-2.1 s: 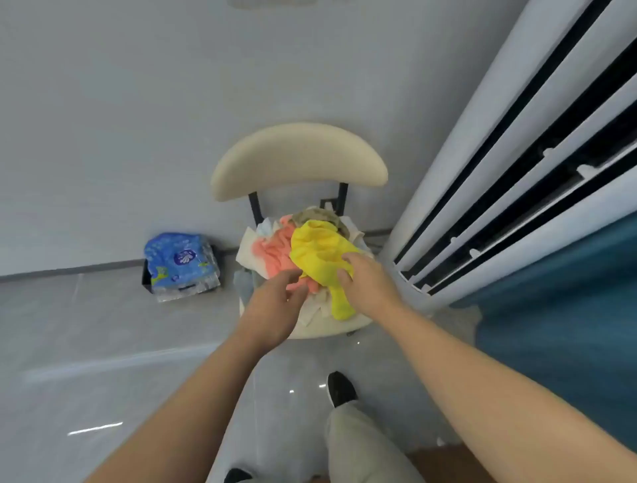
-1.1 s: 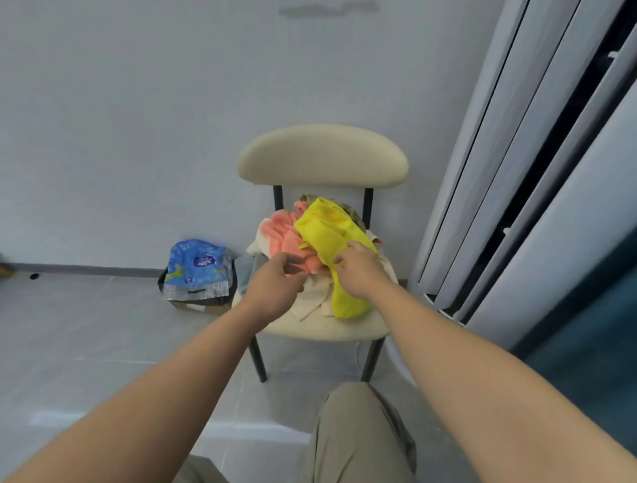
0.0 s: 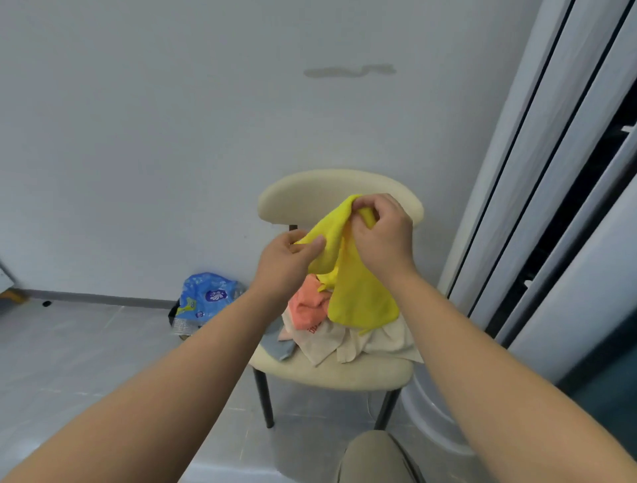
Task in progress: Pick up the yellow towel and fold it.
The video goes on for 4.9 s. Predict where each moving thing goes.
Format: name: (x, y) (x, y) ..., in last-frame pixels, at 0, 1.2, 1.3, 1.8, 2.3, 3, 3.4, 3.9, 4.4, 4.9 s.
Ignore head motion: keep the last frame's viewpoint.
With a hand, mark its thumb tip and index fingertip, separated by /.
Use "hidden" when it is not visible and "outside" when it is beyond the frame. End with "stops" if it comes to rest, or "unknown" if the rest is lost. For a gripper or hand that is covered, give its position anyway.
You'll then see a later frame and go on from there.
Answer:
yellow towel: (348, 264) (280, 302) (280, 304) (294, 282) (316, 264) (315, 294) (289, 304) (297, 310) (284, 311) (294, 298)
left hand: (323, 243)/(308, 235) (289, 236)/(281, 246) (295, 241)/(286, 241) (254, 244)/(242, 240) (231, 196)/(231, 201) (267, 200)/(267, 209) (282, 203)/(281, 214) (282, 220)/(270, 201) (282, 227)/(294, 217) (281, 221)/(280, 218)
right hand: (359, 216)/(354, 208) (296, 271)/(296, 254) (311, 260)/(304, 248) (378, 205)/(368, 204) (405, 175)/(406, 194) (339, 189)/(346, 197) (295, 222)/(286, 220) (307, 226)/(304, 204) (301, 231)/(300, 222) (307, 228)/(325, 239)

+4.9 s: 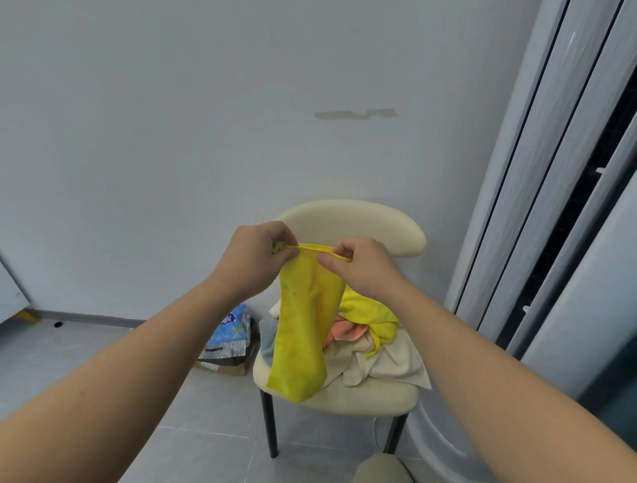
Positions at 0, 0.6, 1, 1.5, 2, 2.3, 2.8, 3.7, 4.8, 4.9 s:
yellow towel: (306, 319) (301, 315) (313, 310) (281, 322) (314, 326) (297, 326) (298, 326) (334, 319) (326, 340) (327, 341)
left hand: (295, 248)/(295, 245) (270, 241)/(277, 237) (275, 238)/(276, 238) (304, 245)/(295, 234) (305, 280)/(303, 274) (306, 265)/(305, 273) (300, 278)/(288, 271) (308, 297)/(302, 290) (311, 309)/(301, 288) (301, 324)/(302, 291)
right hand: (318, 255)/(335, 265) (325, 248)/(347, 259) (342, 232)/(343, 224) (310, 249)/(307, 241) (316, 240)/(320, 247) (311, 254)/(319, 239) (323, 233)/(333, 253) (388, 218)/(391, 228) (316, 301)/(308, 285) (320, 299)/(313, 293)

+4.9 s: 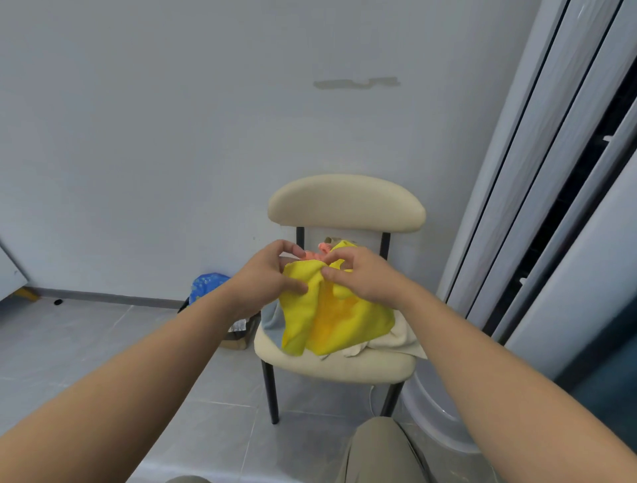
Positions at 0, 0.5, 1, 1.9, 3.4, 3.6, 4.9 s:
yellow towel: (328, 311) (341, 295) (339, 296) (337, 294) (335, 295) (328, 293) (320, 313)
left hand: (303, 294)/(304, 262) (312, 302)/(317, 254) (293, 263)/(323, 249) (308, 261)/(329, 260) (296, 244)/(302, 246) (260, 231)/(264, 233) (256, 252)/(250, 266)
right hand: (321, 270)/(314, 265) (337, 251)/(337, 253) (339, 249)/(339, 251) (336, 252)/(342, 254) (334, 261)/(342, 263) (353, 242)/(368, 256) (370, 250)/(387, 267)

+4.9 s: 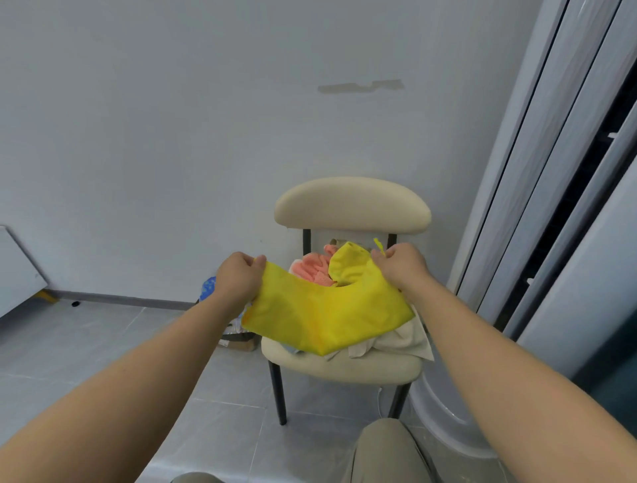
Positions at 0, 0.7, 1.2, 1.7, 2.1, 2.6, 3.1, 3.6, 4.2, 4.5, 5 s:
yellow towel: (323, 314) (316, 315) (315, 314) (311, 313) (324, 310) (327, 300) (315, 307) (319, 306) (320, 303) (314, 301) (303, 310)
left hand: (260, 253)/(255, 267) (306, 258)/(300, 272) (307, 276)/(309, 273) (311, 270)/(318, 269) (314, 279)/(299, 277) (290, 298)/(294, 296) (281, 292)/(271, 290) (290, 285)/(285, 289) (295, 290)/(285, 271) (296, 272)/(289, 269) (316, 270)/(307, 264)
right hand: (373, 251)/(389, 268) (311, 269)/(307, 278) (316, 267)/(318, 250) (318, 278)/(312, 255) (323, 270)/(323, 270) (334, 258)/(329, 253) (341, 274)/(343, 274) (348, 271)/(347, 269) (350, 275)/(349, 270) (354, 279)/(348, 271) (319, 277)/(322, 283)

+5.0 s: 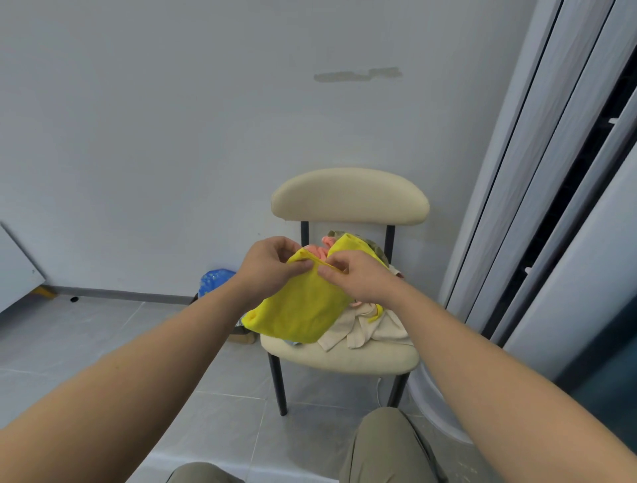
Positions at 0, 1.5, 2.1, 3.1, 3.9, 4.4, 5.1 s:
yellow towel: (301, 302) (333, 282) (342, 276) (358, 317) (324, 269) (317, 263) (316, 276)
left hand: (313, 262)/(304, 255) (291, 317)/(296, 317) (291, 309)/(298, 309) (345, 281)/(345, 287) (282, 251)/(274, 249) (258, 238)/(270, 256) (265, 255)/(268, 280)
right hand: (317, 268)/(320, 274) (335, 229)/(340, 240) (351, 221)/(361, 238) (342, 244)/(338, 265) (370, 216)/(366, 242) (356, 205)/(361, 226) (359, 222)/(359, 238)

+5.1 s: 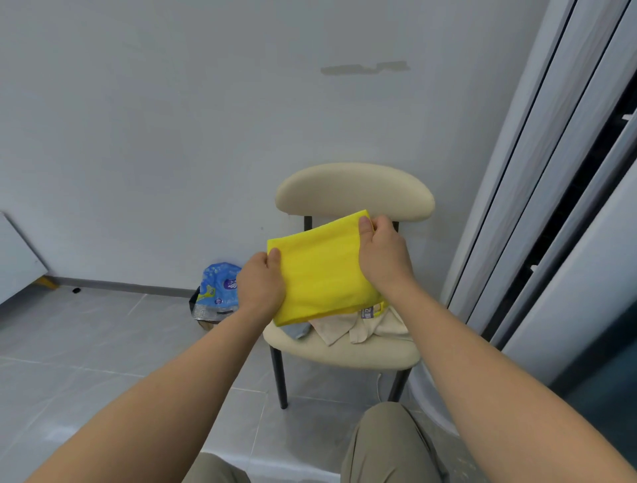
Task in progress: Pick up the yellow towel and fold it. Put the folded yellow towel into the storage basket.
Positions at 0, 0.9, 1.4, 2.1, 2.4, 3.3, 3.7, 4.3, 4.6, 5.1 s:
yellow towel: (321, 269) (327, 308) (319, 310) (316, 321) (314, 328) (296, 312) (254, 295) outside outside outside
left hand: (271, 247)/(274, 272) (318, 323)/(303, 279) (313, 311)/(311, 257) (305, 305)/(314, 272) (314, 326)/(321, 277) (277, 291)/(269, 299) (225, 273)/(229, 292) outside outside outside
right hand: (366, 215)/(365, 232) (342, 291)/(337, 268) (318, 310)/(316, 258) (317, 292)/(326, 266) (314, 294)/(331, 262) (319, 272)/(325, 281) (277, 259)/(276, 268) outside/(6, 114) outside outside

